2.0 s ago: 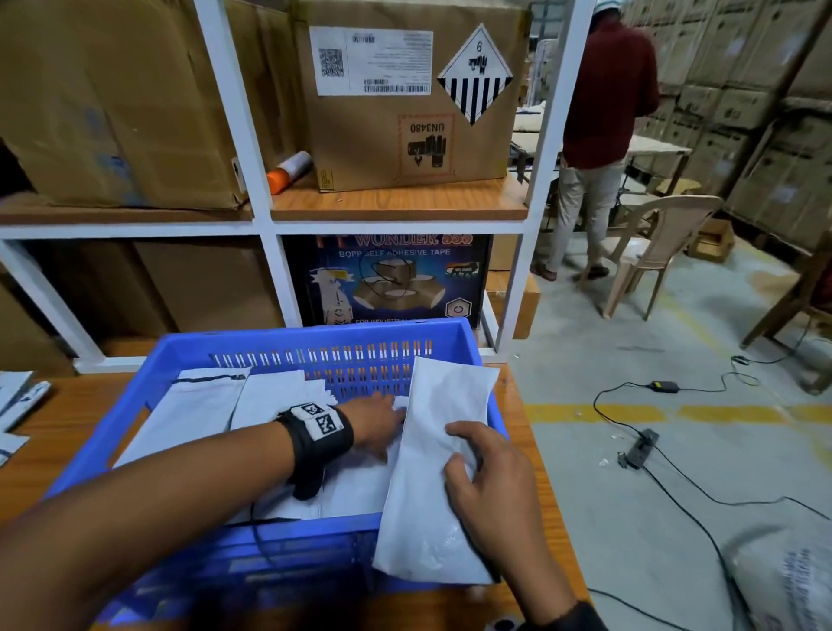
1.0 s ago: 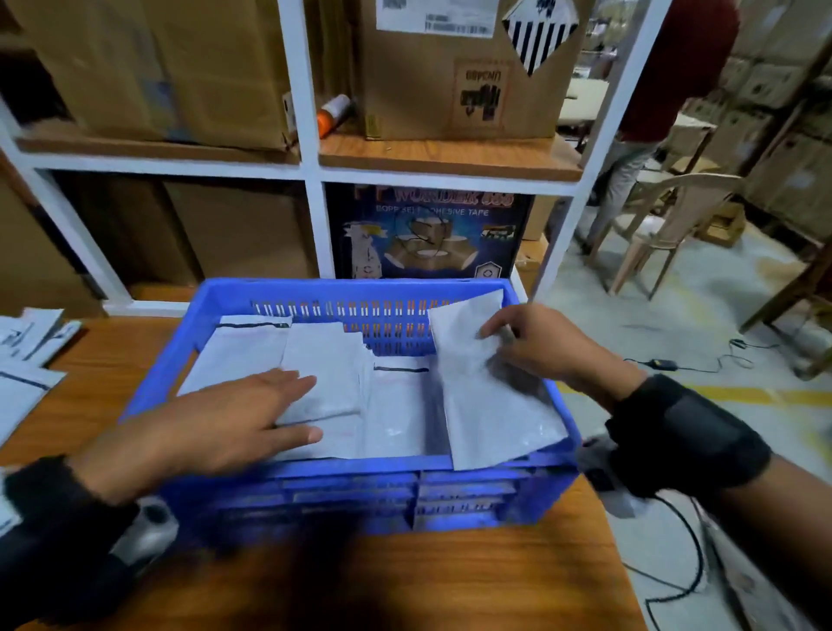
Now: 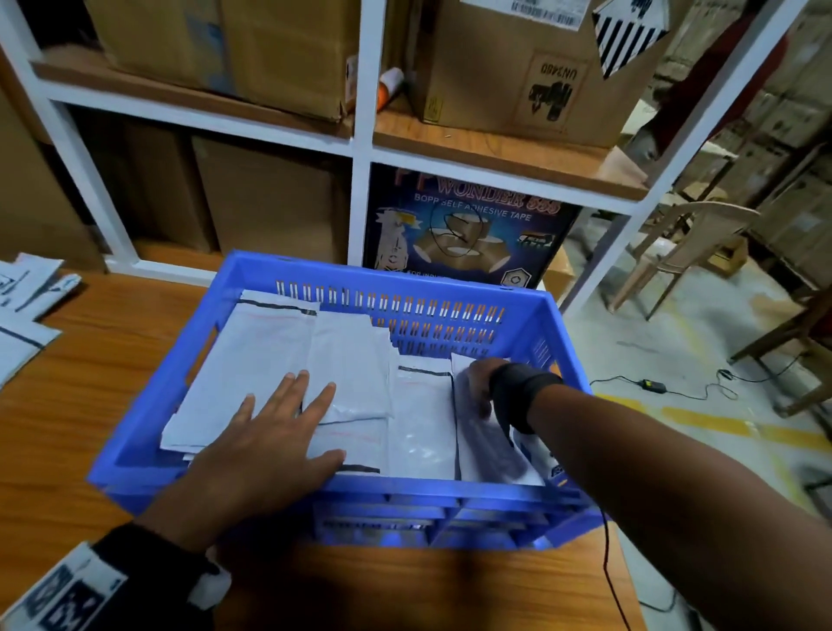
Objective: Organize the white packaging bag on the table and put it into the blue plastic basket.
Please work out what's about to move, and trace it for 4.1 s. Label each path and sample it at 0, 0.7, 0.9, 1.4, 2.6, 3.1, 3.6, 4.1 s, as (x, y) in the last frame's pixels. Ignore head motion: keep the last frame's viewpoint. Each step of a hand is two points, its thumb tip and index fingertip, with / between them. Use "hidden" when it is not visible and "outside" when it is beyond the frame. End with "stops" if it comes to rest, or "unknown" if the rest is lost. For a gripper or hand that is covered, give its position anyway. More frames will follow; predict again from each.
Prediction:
left hand: (341, 451)/(333, 379) (349, 434)/(333, 371) (336, 448)/(334, 365) outside/(213, 565) outside outside outside outside
right hand: (481, 404)/(478, 397) (447, 344)/(466, 324) (435, 363)/(452, 325) outside/(388, 551) outside outside outside/(6, 369) outside

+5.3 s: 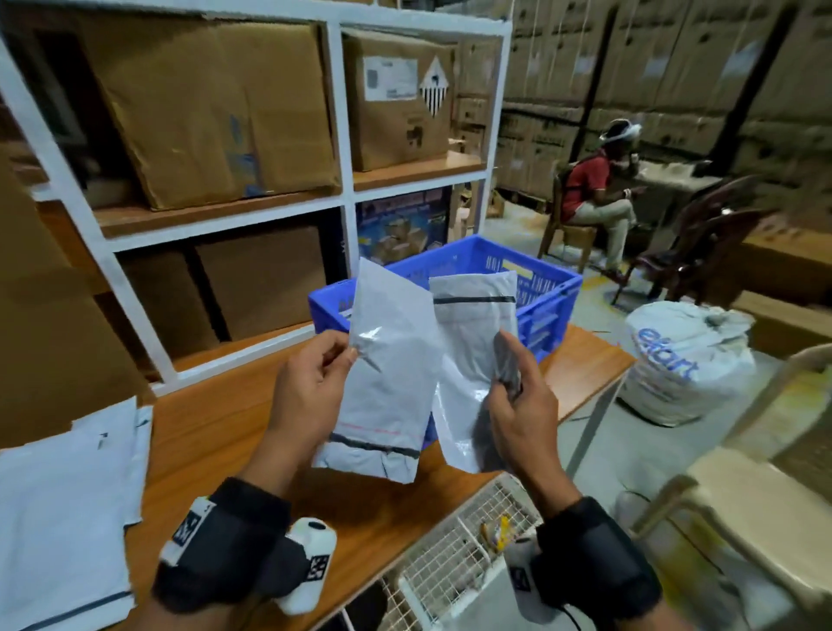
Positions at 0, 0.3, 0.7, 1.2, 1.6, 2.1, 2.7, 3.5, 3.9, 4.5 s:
white packaging bag with black stripe: (385, 373) (455, 334) (462, 263) (459, 261) (492, 280) (476, 316) (468, 317) stops
white packaging bag with black stripe: (473, 368) (538, 337) (541, 280) (537, 259) (551, 255) (556, 253) (560, 254) (506, 279) (503, 299) (504, 299)
left hand: (356, 346)/(365, 349) (427, 303)/(431, 313) (439, 239)/(433, 251) (439, 243)/(457, 242) (472, 274)/(479, 269) (484, 320)/(456, 305) (495, 323)/(459, 293) (498, 307)/(445, 307) (473, 324)/(435, 302) (471, 327)/(439, 309)
right hand: (497, 385)/(501, 336) (557, 354)/(564, 305) (558, 296)/(561, 255) (553, 270)/(544, 244) (561, 262)/(549, 245) (564, 261)/(547, 250) (563, 261)/(547, 251) (494, 265)/(491, 268) (494, 285)/(486, 285) (511, 312)/(503, 314)

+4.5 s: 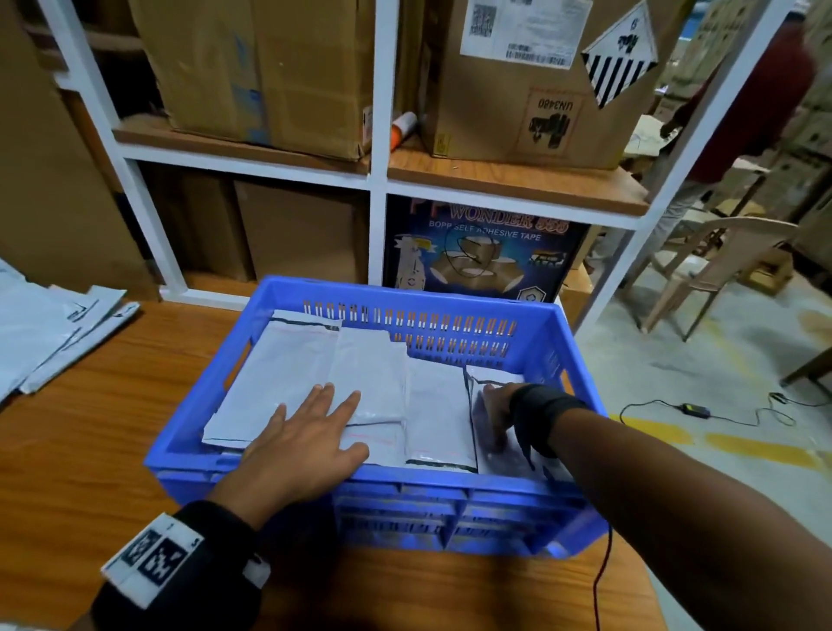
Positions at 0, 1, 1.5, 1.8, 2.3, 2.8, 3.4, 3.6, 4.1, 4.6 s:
plain white packaging bag: hidden hidden hidden hidden (7, 372) (7, 372) (9, 373) (19, 377) outside (28, 384)
white packaging bag with black stripe: hidden hidden hidden hidden outside outside (13, 385) (42, 389) (49, 411) (70, 406)
left hand: (360, 440)/(358, 384) (313, 386)/(301, 332) outside outside outside outside outside outside outside outside
right hand: (509, 450)/(496, 445) (371, 378)/(387, 310) outside outside outside outside/(11, 330) outside/(28, 358) (46, 382)/(57, 363) (48, 408)/(72, 368) (70, 415)/(90, 375)

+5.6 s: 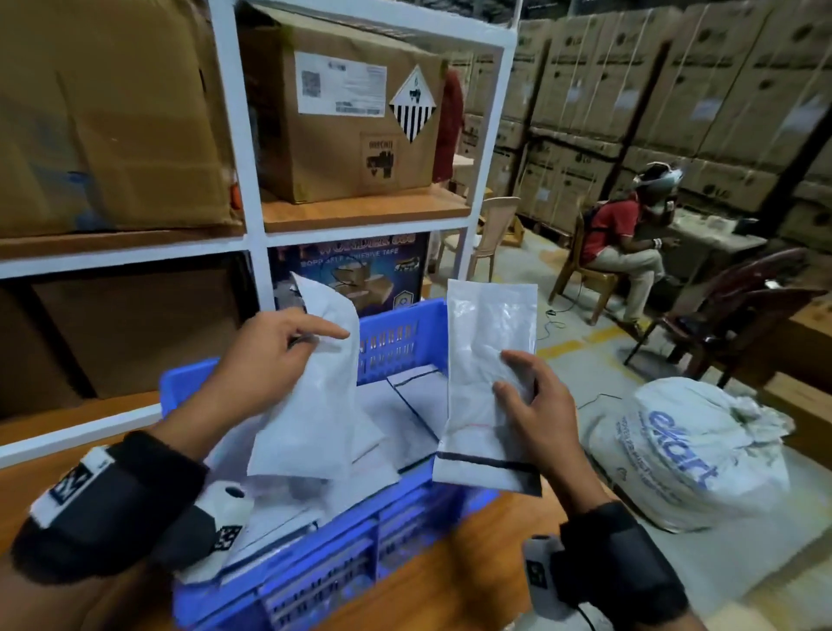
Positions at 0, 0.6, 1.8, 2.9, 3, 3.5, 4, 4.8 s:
plain white packaging bag: (316, 384) (400, 386) (402, 428) (394, 417) stops
white packaging bag with black stripe: (490, 385) (509, 362) (498, 377) (448, 392) (447, 392) (436, 407) (437, 399) (437, 399)
left hand: (307, 339)/(346, 334) (410, 341)/(419, 331) (447, 403)/(407, 372) (381, 463)/(336, 427) (381, 463)/(336, 427) (379, 463)/(341, 430) (380, 462)/(349, 428) (407, 454)/(346, 392)
right hand: (499, 386)/(502, 358) (515, 359)/(511, 339) (512, 365)/(502, 349) (441, 377)/(441, 373) (435, 392)/(435, 380) (438, 414)/(433, 400) (449, 402)/(443, 386) (487, 432)/(474, 349)

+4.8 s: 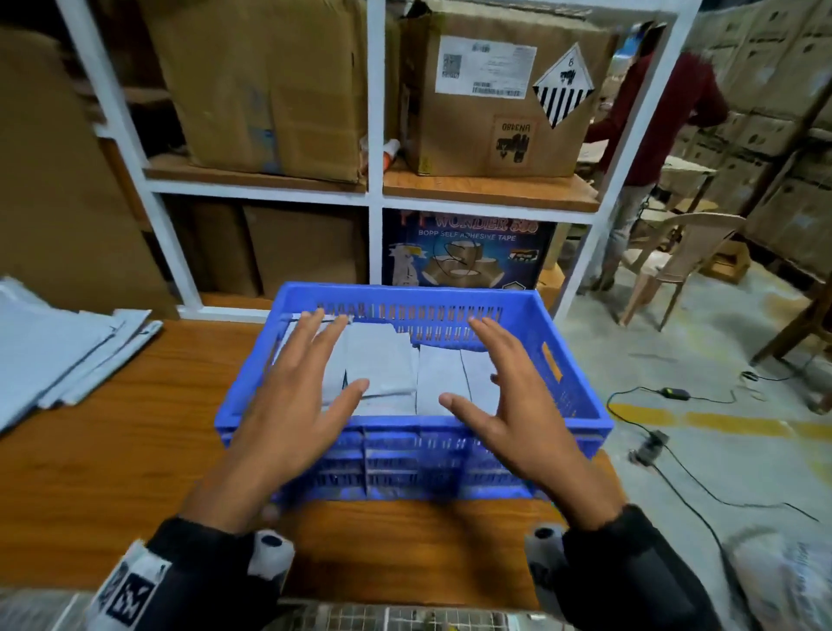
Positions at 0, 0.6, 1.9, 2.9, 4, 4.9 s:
plain white packaging bag: hidden hidden outside (3, 363) (15, 390) (93, 357)
plain white packaging bag: hidden hidden (10, 353) (44, 383) (34, 464) (185, 411)
left hand: (367, 376)/(345, 314) outside/(69, 597) outside outside outside/(0, 388) (97, 317)/(94, 331)
right hand: (445, 391)/(472, 318) outside/(198, 538) outside/(27, 340) (54, 369)/(72, 361) (50, 449)/(78, 433) (193, 403)/(233, 388)

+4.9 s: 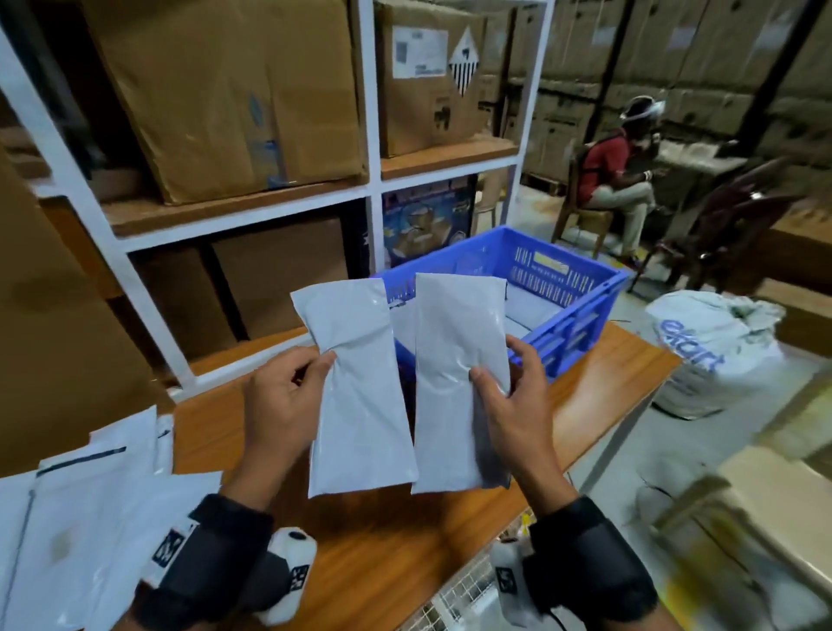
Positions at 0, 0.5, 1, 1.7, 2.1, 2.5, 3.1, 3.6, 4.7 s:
plain white packaging bag: (358, 386) (521, 309) (533, 262) (510, 298) (503, 321) (503, 313) stops
plain white packaging bag: (460, 383) (600, 310) (615, 274) (587, 264) (593, 263) (597, 262) (569, 252) (544, 290) (568, 274)
left hand: (331, 352)/(339, 365) (495, 277)/(496, 296) (507, 250)/(505, 231) (489, 287)/(488, 288) (516, 332)/(473, 304) (527, 315)/(480, 289) (534, 305)/(475, 308) (512, 320)/(468, 314) (516, 309)/(477, 293)
right hand: (475, 366)/(499, 337) (604, 301)/(625, 274) (616, 266)/(628, 236) (580, 256)/(573, 242) (579, 258)/(570, 245) (581, 257)/(571, 245) (549, 230)/(537, 233) (530, 291)/(531, 281) (537, 243)/(518, 219)

